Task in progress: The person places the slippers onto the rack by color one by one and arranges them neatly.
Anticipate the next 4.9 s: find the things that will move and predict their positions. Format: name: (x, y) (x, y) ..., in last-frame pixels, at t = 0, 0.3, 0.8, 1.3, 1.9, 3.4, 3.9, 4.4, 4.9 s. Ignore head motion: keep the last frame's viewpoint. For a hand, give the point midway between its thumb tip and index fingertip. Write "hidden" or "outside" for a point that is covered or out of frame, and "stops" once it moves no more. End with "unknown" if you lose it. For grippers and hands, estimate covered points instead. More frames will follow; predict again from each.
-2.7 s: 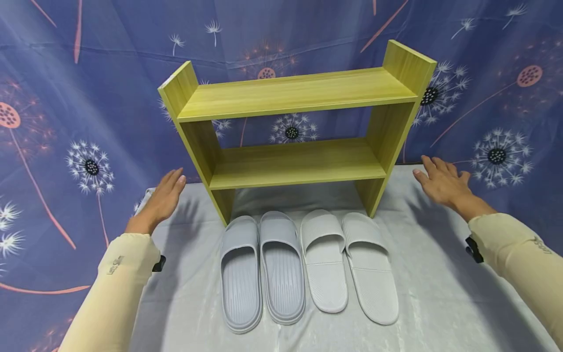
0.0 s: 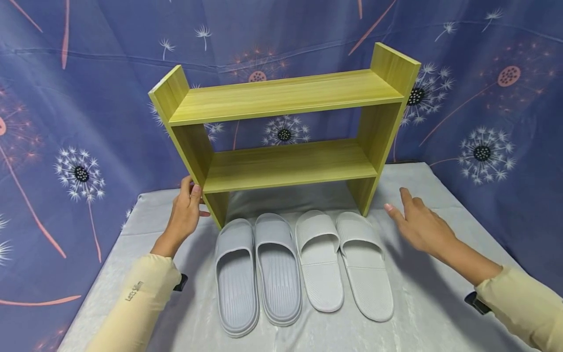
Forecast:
right hand: (403, 197) (398, 206) (390, 229) (386, 257) (382, 277) (374, 291) (377, 290) (383, 286) (390, 284)

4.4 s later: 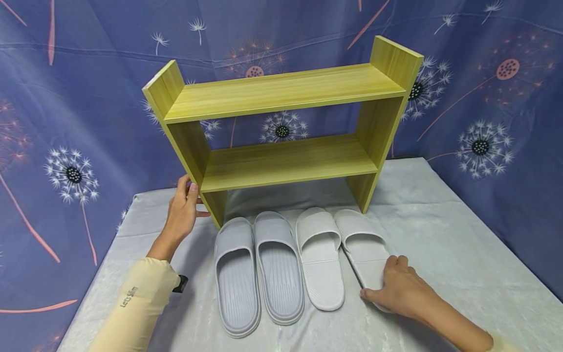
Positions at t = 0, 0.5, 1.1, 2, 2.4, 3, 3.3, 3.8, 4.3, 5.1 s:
white slipper: (368, 259) (373, 258) (377, 257) (364, 258) (359, 257) (363, 232) (371, 212) (376, 182) (387, 141) (390, 102)
right hand: (385, 283) (392, 280) (401, 276) (391, 279) (384, 281) (391, 258) (401, 243) (408, 218) (426, 177) (427, 131)

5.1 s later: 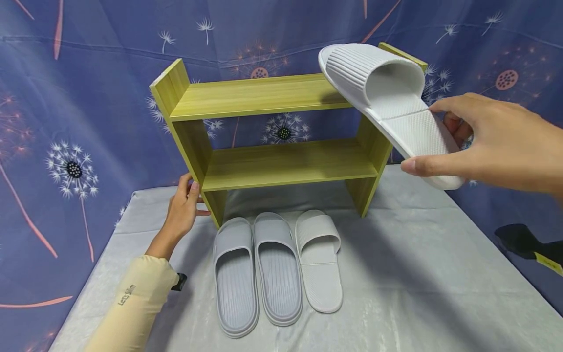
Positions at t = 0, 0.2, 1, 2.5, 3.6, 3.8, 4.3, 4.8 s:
white slipper: (394, 107) (393, 99) (378, 81) (355, 81) stops
right hand: (430, 136) (428, 127) (409, 104) (373, 104) (368, 104) (368, 101) (380, 104) (386, 113)

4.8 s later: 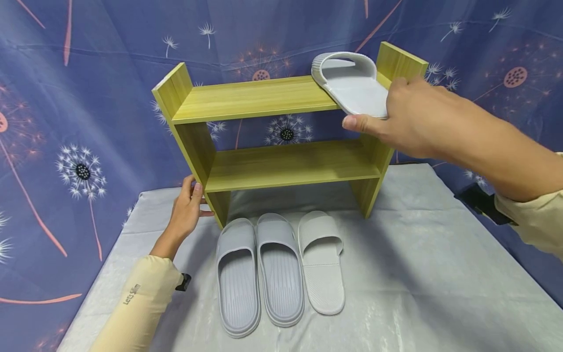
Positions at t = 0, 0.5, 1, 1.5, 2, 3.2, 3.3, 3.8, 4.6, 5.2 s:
right hand: (385, 114) (391, 123) (387, 150) (386, 178) (377, 191) (355, 245) (353, 250) (345, 266) (337, 281) (333, 285)

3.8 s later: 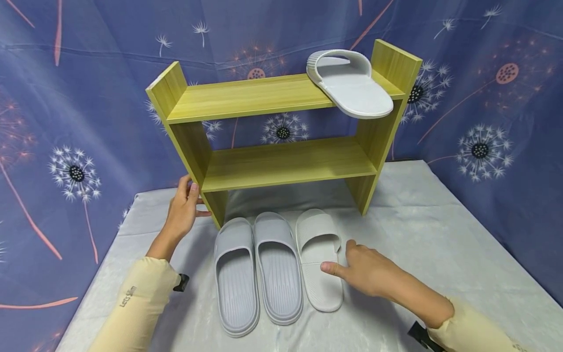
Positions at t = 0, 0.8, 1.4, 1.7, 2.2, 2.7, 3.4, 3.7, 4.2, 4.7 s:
right hand: (343, 263) (335, 278) (331, 282) (332, 280) (330, 285) (327, 289) (326, 290) (326, 287) (325, 282) (327, 272)

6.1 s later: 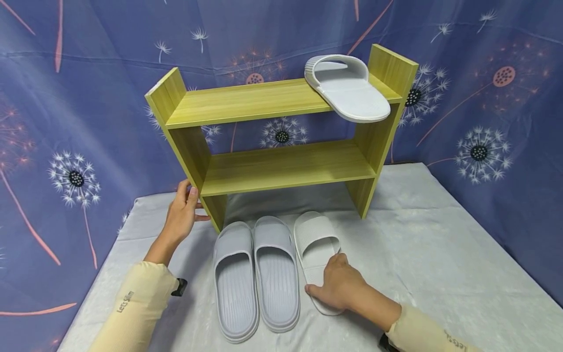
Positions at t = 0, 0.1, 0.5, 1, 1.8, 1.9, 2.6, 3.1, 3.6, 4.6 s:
white slipper: (319, 264) (320, 264) (323, 266) (327, 268) (333, 265) (333, 266) (323, 264) (318, 252) (308, 222) (289, 144)
right hand: (329, 276) (331, 277) (336, 279) (342, 278) (348, 279) (347, 280) (340, 279) (335, 266) (332, 251) (315, 178)

